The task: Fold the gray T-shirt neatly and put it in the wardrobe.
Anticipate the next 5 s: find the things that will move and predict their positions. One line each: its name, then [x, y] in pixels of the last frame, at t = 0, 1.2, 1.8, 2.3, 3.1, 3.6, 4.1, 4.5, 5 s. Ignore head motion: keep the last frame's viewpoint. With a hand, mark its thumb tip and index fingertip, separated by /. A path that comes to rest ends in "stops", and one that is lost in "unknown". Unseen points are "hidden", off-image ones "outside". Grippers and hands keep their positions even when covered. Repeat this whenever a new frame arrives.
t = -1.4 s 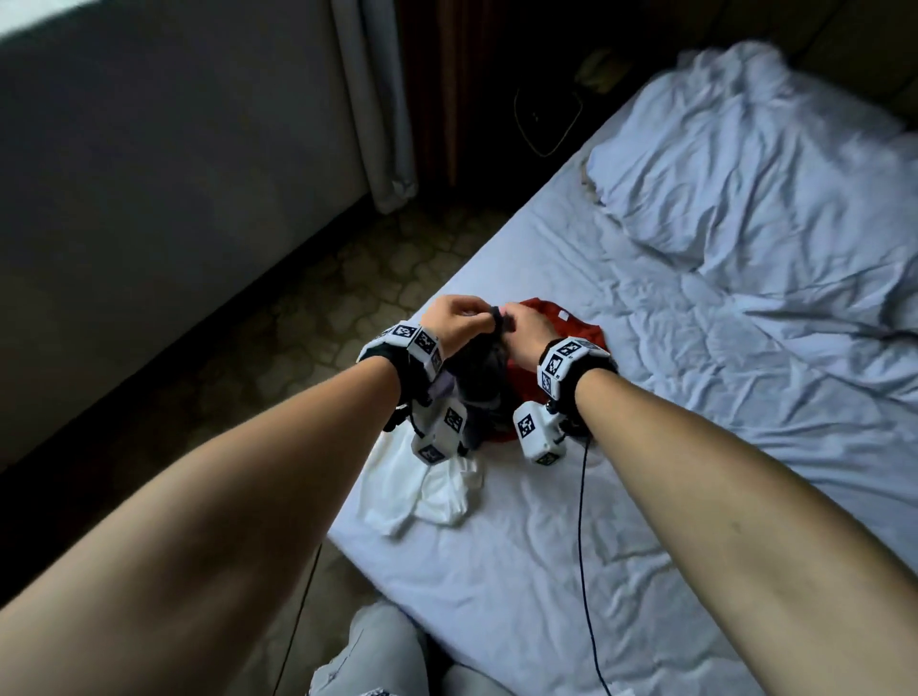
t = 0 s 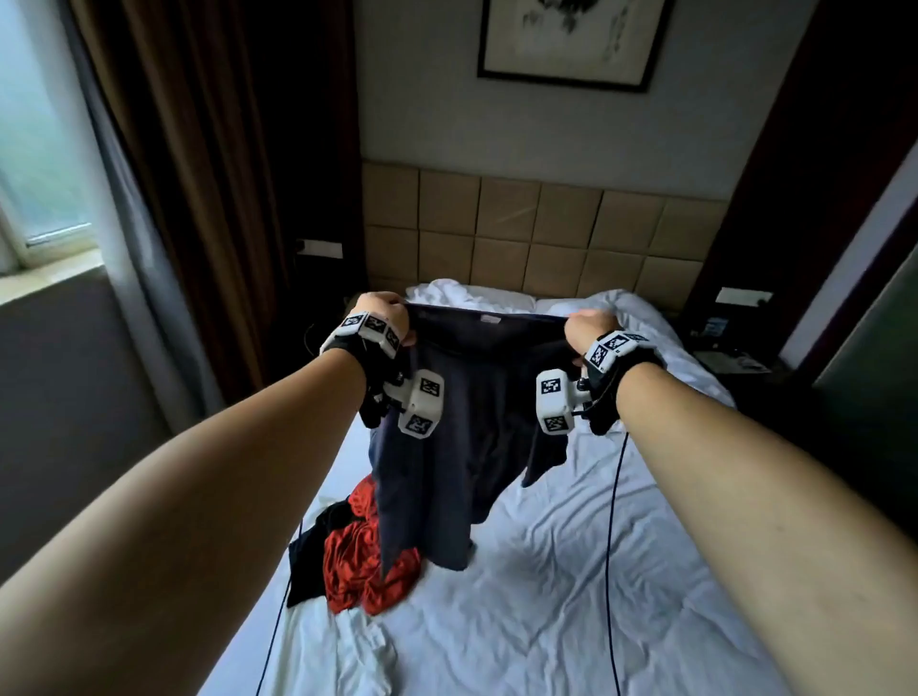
gray T-shirt: [466, 416] [717, 509] [696, 554] [621, 561] [569, 586] [568, 602] [568, 602] [562, 611] [571, 600]
left hand: [402, 313]/[407, 306] [656, 318]/[637, 345] [621, 375]/[612, 409] [560, 410]/[551, 419] [524, 498]/[521, 500] [524, 594]/[524, 596] outside outside [530, 676]/[527, 674]
right hand: [575, 322]/[570, 323] [837, 356]/[823, 369] [774, 429]/[772, 443] [676, 437]/[679, 449] [612, 516]/[608, 517] [625, 614]/[614, 614] outside outside outside

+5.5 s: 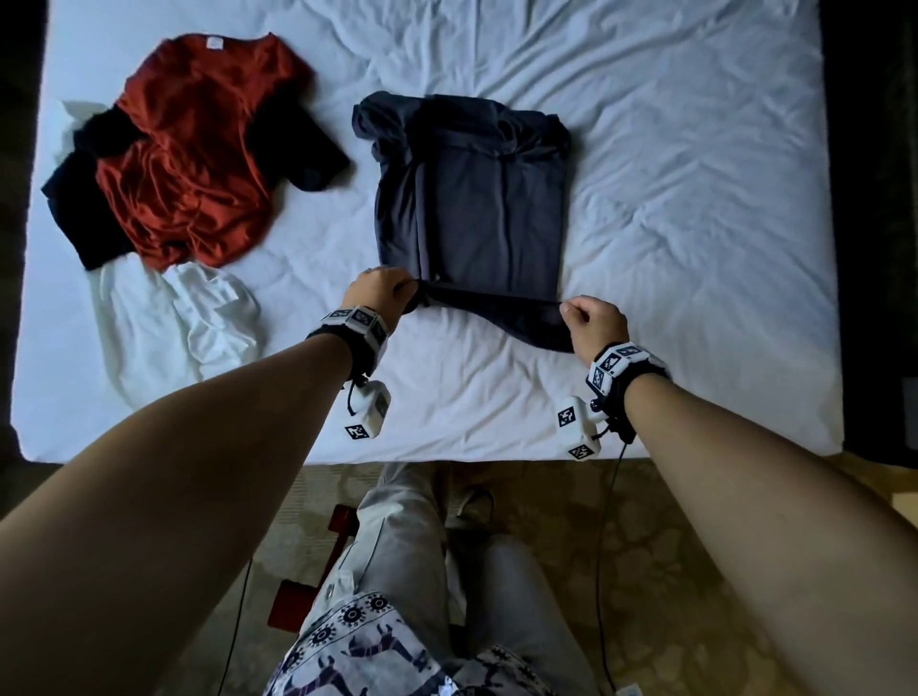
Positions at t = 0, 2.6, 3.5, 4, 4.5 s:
gray T-shirt: [473, 222] [495, 219] [550, 173] [538, 216] outside
left hand: [411, 284]/[406, 293] [303, 232]/[305, 221] unknown
right hand: [567, 305]/[563, 313] [749, 257]/[721, 250] unknown

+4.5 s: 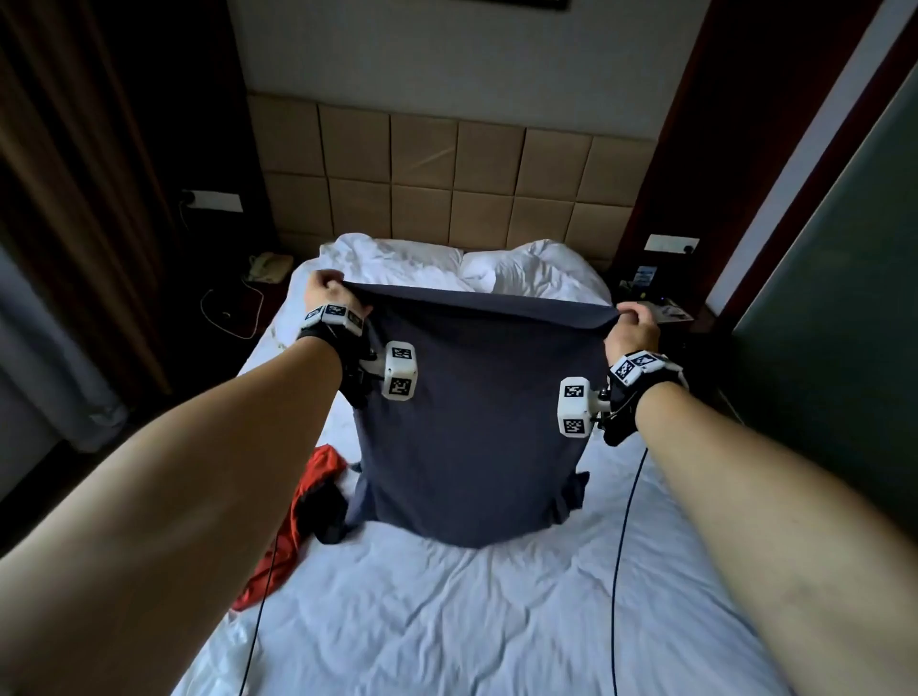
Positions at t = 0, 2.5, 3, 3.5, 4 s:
gray T-shirt: [473, 423] [438, 586] [438, 619] [442, 612] [442, 612]
left hand: [334, 295]/[351, 279] outside outside outside [387, 659]/[387, 662]
right hand: [627, 317]/[610, 310] outside outside outside [527, 683]/[522, 687]

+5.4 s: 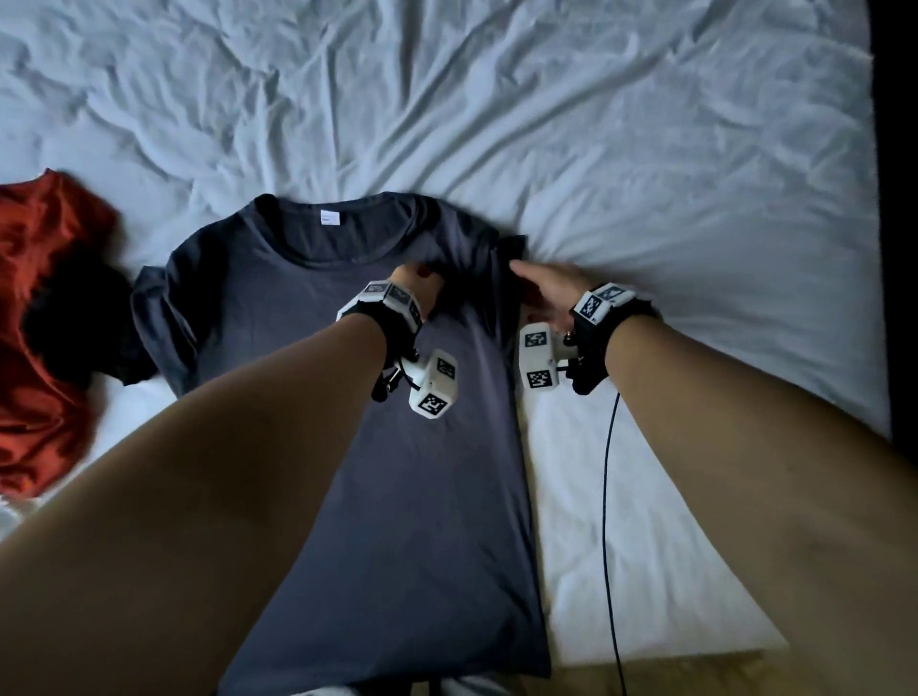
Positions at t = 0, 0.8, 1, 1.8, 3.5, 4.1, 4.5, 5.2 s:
gray T-shirt: [380, 438] [387, 441] [386, 443] [391, 448] [365, 454] stops
red T-shirt with black sleeves: [40, 330] [40, 330] [40, 330] [40, 330] [40, 330] [41, 327] [7, 329] outside
left hand: [443, 276]/[441, 284] [442, 284]/[436, 301] [445, 288]/[443, 303] [465, 299]/[463, 287] [174, 368]/[193, 372] [66, 325]/[99, 329] outside/[5, 346] outside
right hand: [500, 265]/[509, 287] [565, 288]/[560, 300] [547, 277]/[543, 296] [570, 336]/[604, 276] [268, 358]/[260, 364] [180, 348]/[168, 354] [149, 345]/[134, 353] [151, 330]/[126, 335]

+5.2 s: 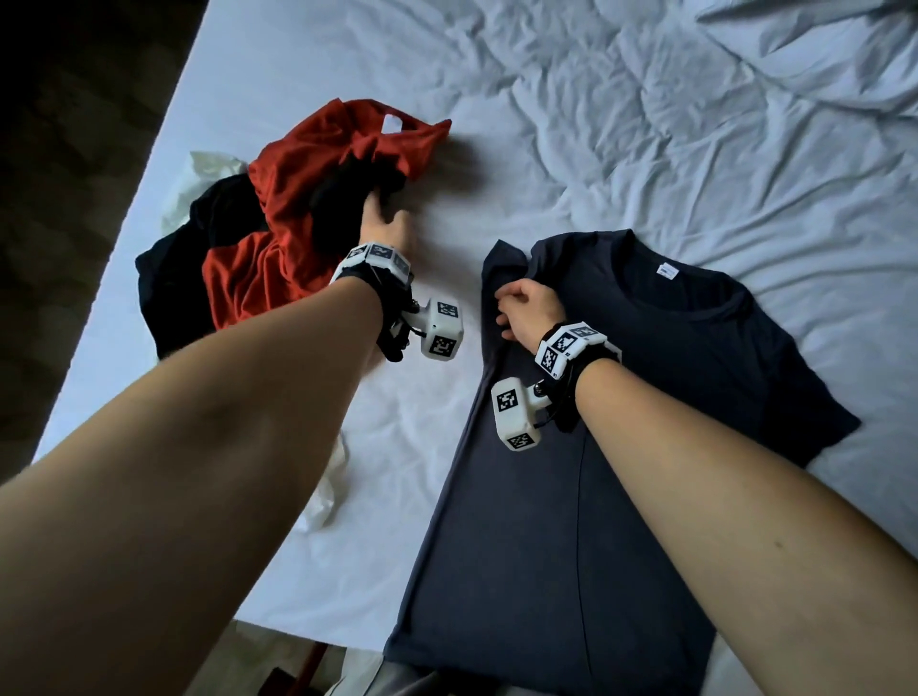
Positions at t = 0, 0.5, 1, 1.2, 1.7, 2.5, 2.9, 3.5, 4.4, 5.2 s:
left hand: [402, 216]/[380, 186] [503, 270]/[494, 266] [476, 259]/[456, 280] [483, 273]/[470, 293] [490, 278]/[479, 288] [471, 318]/[446, 269] [496, 292]/[472, 265] [438, 313]/[417, 280] [467, 280]/[472, 271] [529, 317]/[538, 326]
right hand: [503, 299]/[493, 297] [538, 288]/[527, 282] [529, 306]/[523, 297] [526, 312]/[520, 304] [515, 323]/[515, 310] [510, 330]/[513, 294] [496, 341]/[513, 292] [502, 347]/[513, 296] [503, 314]/[502, 304] [602, 345]/[597, 338]

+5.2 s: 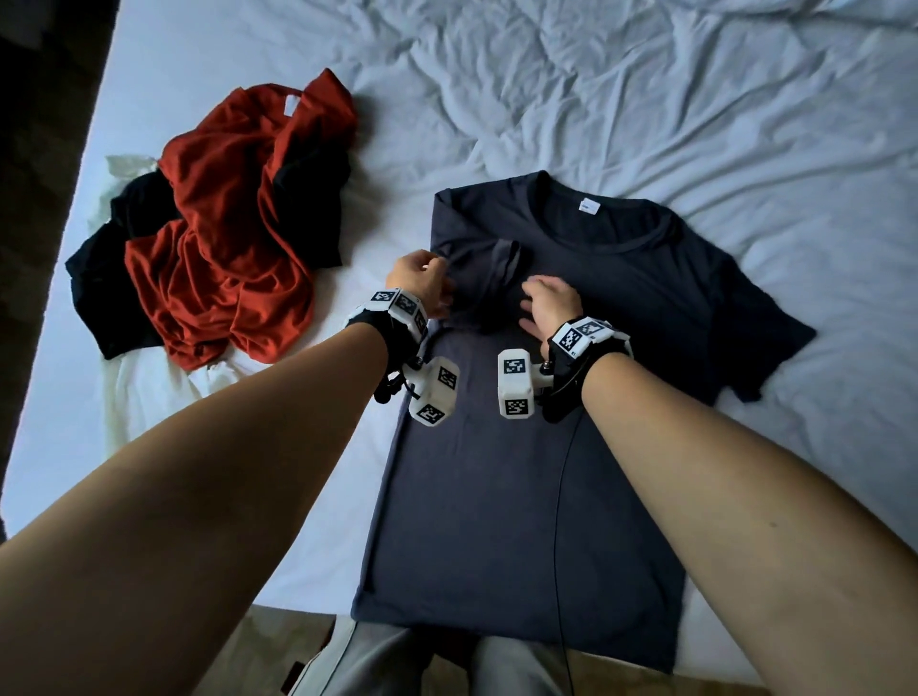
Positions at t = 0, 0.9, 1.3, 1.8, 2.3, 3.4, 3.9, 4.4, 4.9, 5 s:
gray T-shirt: [552, 416] [552, 416] [559, 421] [578, 425] [548, 422] [565, 408] [559, 413] [534, 411] [536, 424] [536, 424]
left hand: [444, 266]/[453, 273] [696, 324]/[709, 335] [722, 320]/[733, 328] [804, 311]/[771, 328] [664, 302]/[646, 300] [725, 307]/[723, 291] [676, 268]/[652, 225] [591, 255]/[586, 233] [587, 292]/[571, 292] [585, 317]/[582, 320]
right hand: [524, 285]/[519, 279] [786, 367]/[772, 376] [774, 354]/[789, 364] [763, 341]/[755, 318] [756, 355]/[752, 348] [688, 362]/[693, 366] [668, 354]/[669, 349] [607, 349]/[623, 342] [624, 386]/[616, 388] [633, 415]/[619, 417]

